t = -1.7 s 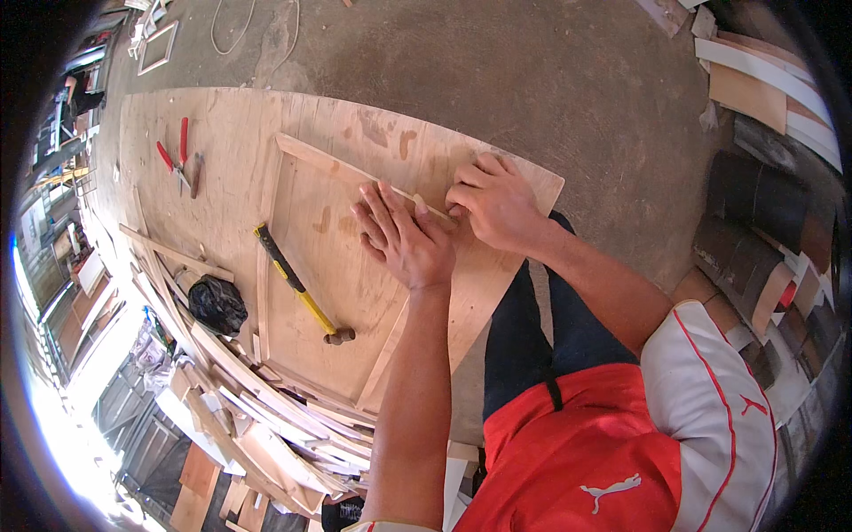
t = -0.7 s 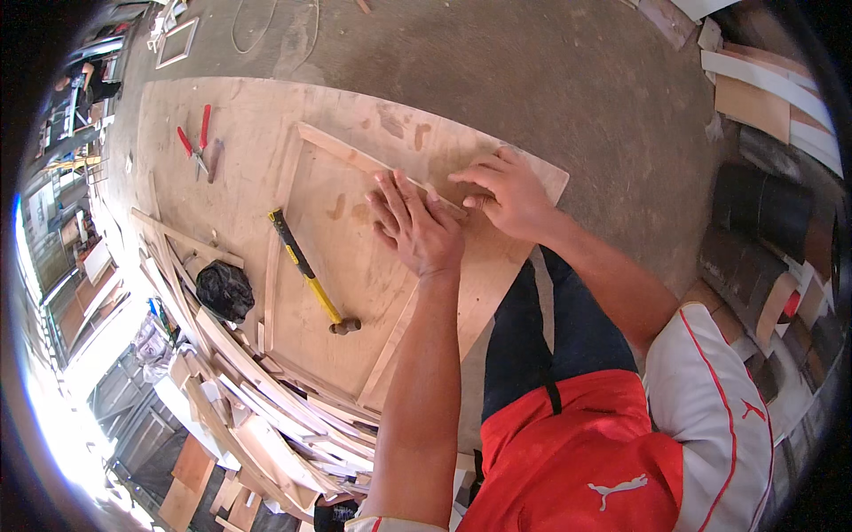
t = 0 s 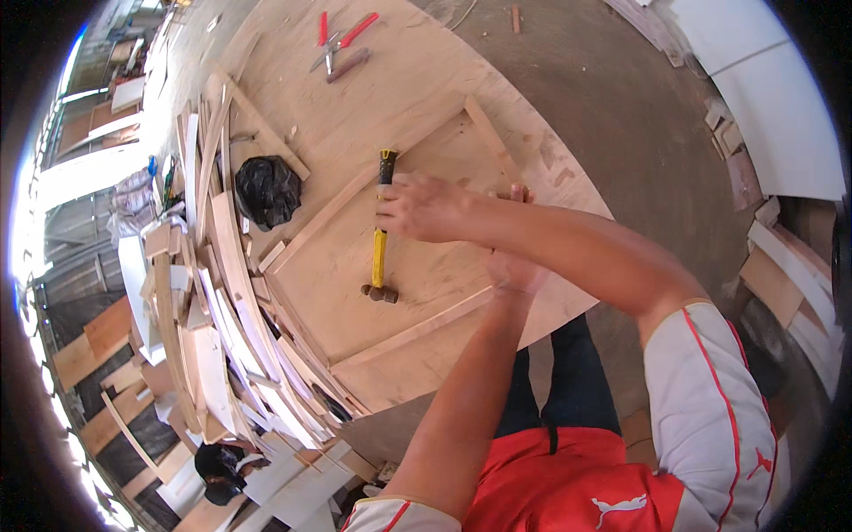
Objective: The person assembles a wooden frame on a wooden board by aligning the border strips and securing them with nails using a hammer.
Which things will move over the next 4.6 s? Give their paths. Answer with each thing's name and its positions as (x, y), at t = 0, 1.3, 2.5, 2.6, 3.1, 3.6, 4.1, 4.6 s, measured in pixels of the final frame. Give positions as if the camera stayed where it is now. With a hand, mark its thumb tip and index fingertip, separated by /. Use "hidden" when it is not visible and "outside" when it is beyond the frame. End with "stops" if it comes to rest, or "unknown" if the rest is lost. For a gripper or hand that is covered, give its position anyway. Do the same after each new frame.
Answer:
yellow-handled hammer: (381, 237) (623, 252) (602, 269) (607, 265) (596, 280) (598, 281) (600, 268) (610, 265)
long wooden strip: (419, 329) (421, 320) (429, 317) (428, 316) (428, 319) (429, 318) stops
short pale wooden strip: (503, 157) (518, 177) stops
right hand: (401, 225)/(394, 218) (624, 291)/(633, 258) (611, 304)/(618, 271) (611, 303)/(621, 271) (603, 319)/(613, 289) (597, 320)/(611, 289) (611, 303)/(618, 272) (616, 302)/(622, 268)

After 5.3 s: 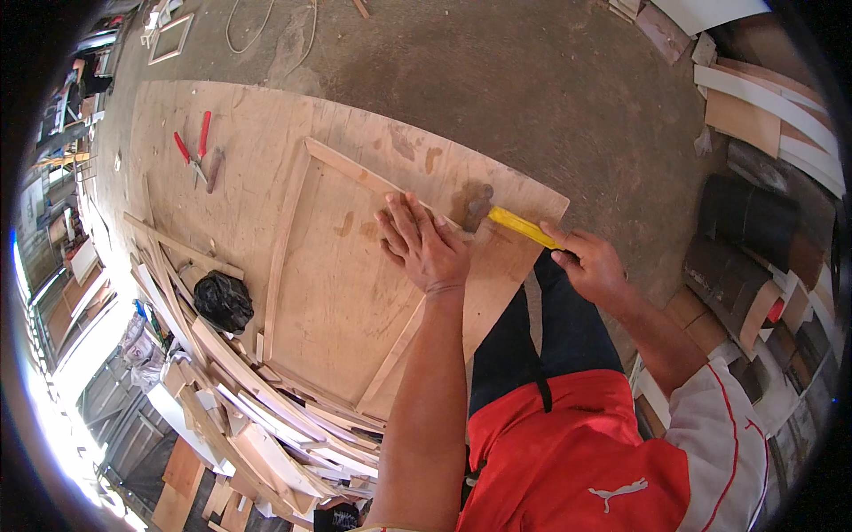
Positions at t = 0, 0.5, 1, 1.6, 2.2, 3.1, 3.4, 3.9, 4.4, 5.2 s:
yellow-handled hammer: (524, 229) (528, 236) (534, 223) (467, 191) (369, 305) (363, 309) stops
short brown wooden strip: (307, 387) (307, 387) (307, 387) (307, 387) (307, 387) (305, 371) stops
long wooden strip: (280, 245) (280, 245) (280, 245) (280, 245) (280, 245) (292, 250) (290, 254) (289, 256) (288, 259) (284, 262)
left hand: (437, 219)/(406, 194) (436, 219)/(405, 195) (435, 219)/(405, 194) (431, 220)/(396, 203) (403, 392)/(393, 394) (339, 371)/(326, 374) stops
right hand: (555, 259)/(542, 225) (553, 277)/(548, 242) (556, 258)/(552, 222) (524, 198)/(515, 167) (390, 286)/(377, 278) (295, 273)/(281, 269) (292, 275)/(281, 273) stops

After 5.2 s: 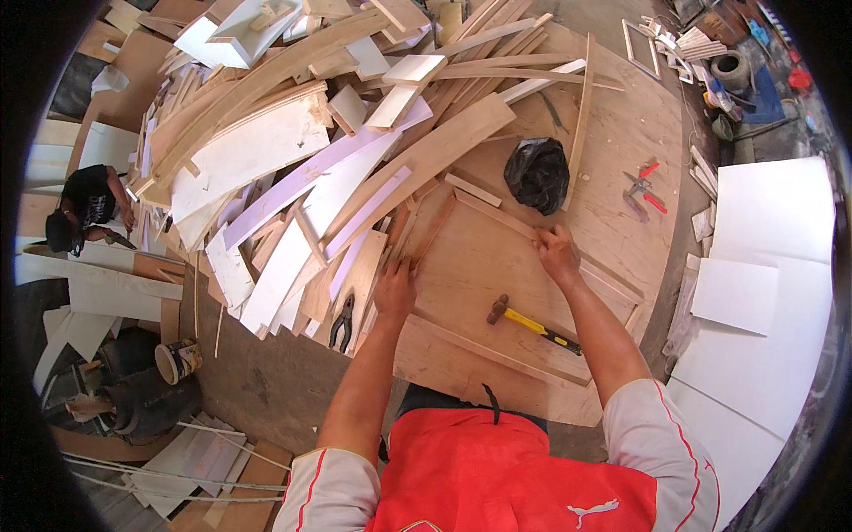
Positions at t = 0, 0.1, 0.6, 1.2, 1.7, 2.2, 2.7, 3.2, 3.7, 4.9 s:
short brown wooden strip: (427, 238) (427, 238) (425, 241) (412, 246) (412, 246) (412, 246) (412, 246) (412, 246) (412, 246) (424, 250)
long wooden strip: (482, 350) (482, 350) (482, 350) (496, 355) (499, 366) (502, 366) (492, 350) stops
left hand: (412, 273)/(408, 256) (412, 272)/(408, 256) (411, 280)/(401, 256) (441, 350)/(450, 329) (449, 360)/(455, 348) (459, 367)/(447, 342) (464, 384)/(443, 362) (423, 434)/(405, 422) (419, 401)/(409, 392) (403, 291)/(392, 282)
right hand: (536, 242)/(536, 233) (536, 242)/(536, 233) (535, 253)/(546, 228) (601, 354)/(618, 348) (600, 355)/(613, 345) (603, 351)/(613, 341) (601, 370)/(612, 356) (568, 390)/(578, 374) (543, 373)/(549, 354) (459, 349)/(464, 343)

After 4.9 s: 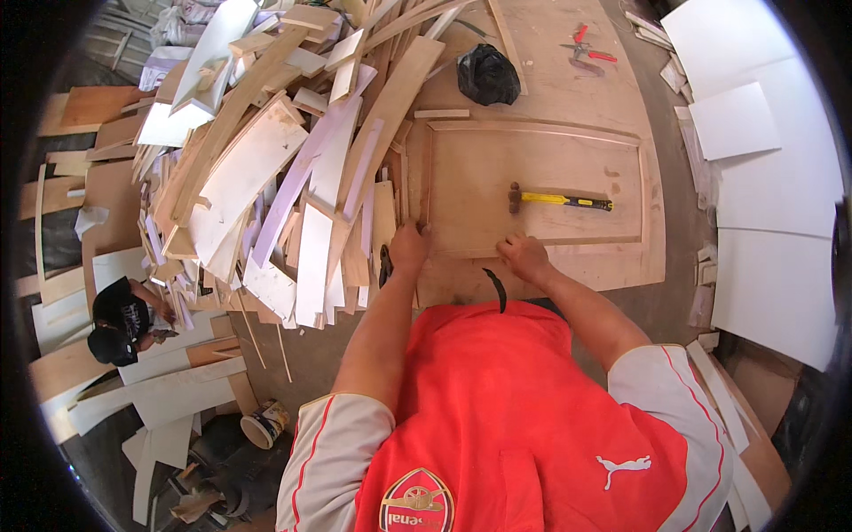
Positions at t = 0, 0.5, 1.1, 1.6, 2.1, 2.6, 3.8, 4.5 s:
right hand: (502, 259)/(504, 251) (500, 248)/(503, 244) (503, 248)/(503, 246) (502, 251)/(502, 247) (503, 253)/(502, 248) (503, 253)/(502, 250) (450, 257)/(448, 252) (447, 258)/(446, 254)

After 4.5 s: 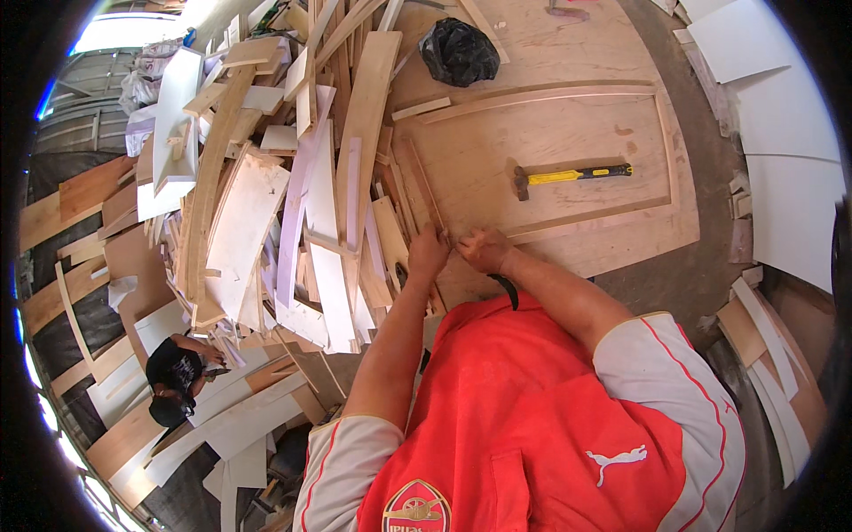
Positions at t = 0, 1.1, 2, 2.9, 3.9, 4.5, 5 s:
yellow-handled hammer: (572, 176) (572, 176) (572, 176) (572, 176) (560, 171) (543, 227) (512, 274)
short brown wooden strip: (426, 190) (446, 186) (438, 181) (434, 190) stops
long wooden strip: (562, 223) (557, 223) (555, 232) (550, 232) stops
left hand: (448, 231)/(436, 232) (460, 254)/(444, 247) (482, 230)/(462, 248) (479, 229)/(466, 242) (452, 237)/(433, 232) (456, 243)/(435, 204) (457, 240)/(434, 204)
right hand: (466, 254)/(465, 250) (473, 257)/(450, 232) (459, 232)/(449, 241) (457, 235)/(446, 242) (566, 167)/(561, 150) (553, 225)/(548, 212) (520, 276)/(494, 273)

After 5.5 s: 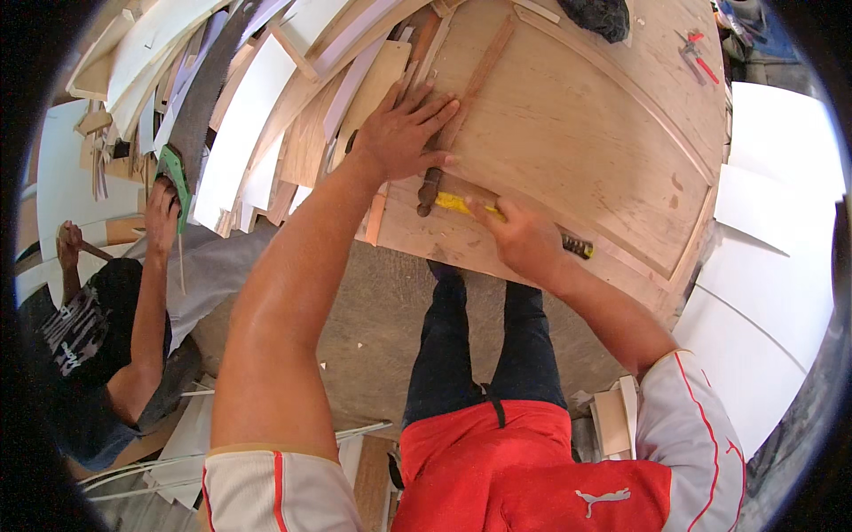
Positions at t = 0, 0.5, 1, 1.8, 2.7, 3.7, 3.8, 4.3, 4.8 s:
yellow-handled hammer: (495, 215) (493, 232) (497, 244) (502, 251) stops
short brown wooden strip: (473, 84) (474, 80) (480, 81) (480, 90) (470, 92) (449, 110) (458, 108) (478, 93) (478, 84)
long wooden strip: (559, 221) (559, 221) (559, 221) (563, 229) (570, 226) (583, 228) (580, 227) (574, 220) (574, 220)
long wooden strip: (631, 85) (631, 85) (631, 85) (631, 85) (631, 85) (631, 85) (631, 85) (624, 77) (617, 72)
left hand: (450, 160)/(456, 100) (451, 157)/(454, 99) (452, 114)/(447, 102) (430, 178)/(425, 163) (440, 181)/(424, 164) (444, 200)/(423, 189) (451, 200)/(430, 189) (482, 129)/(456, 110) (490, 79)/(472, 61)
right hand: (497, 234)/(465, 208) (493, 245)/(476, 222) (498, 251)/(501, 224) (442, 184)/(435, 150) (657, 209)/(681, 196) (668, 179)/(683, 162) (643, 160)/(654, 138) (513, 41)/(508, 20) (506, 40)/(497, 30)

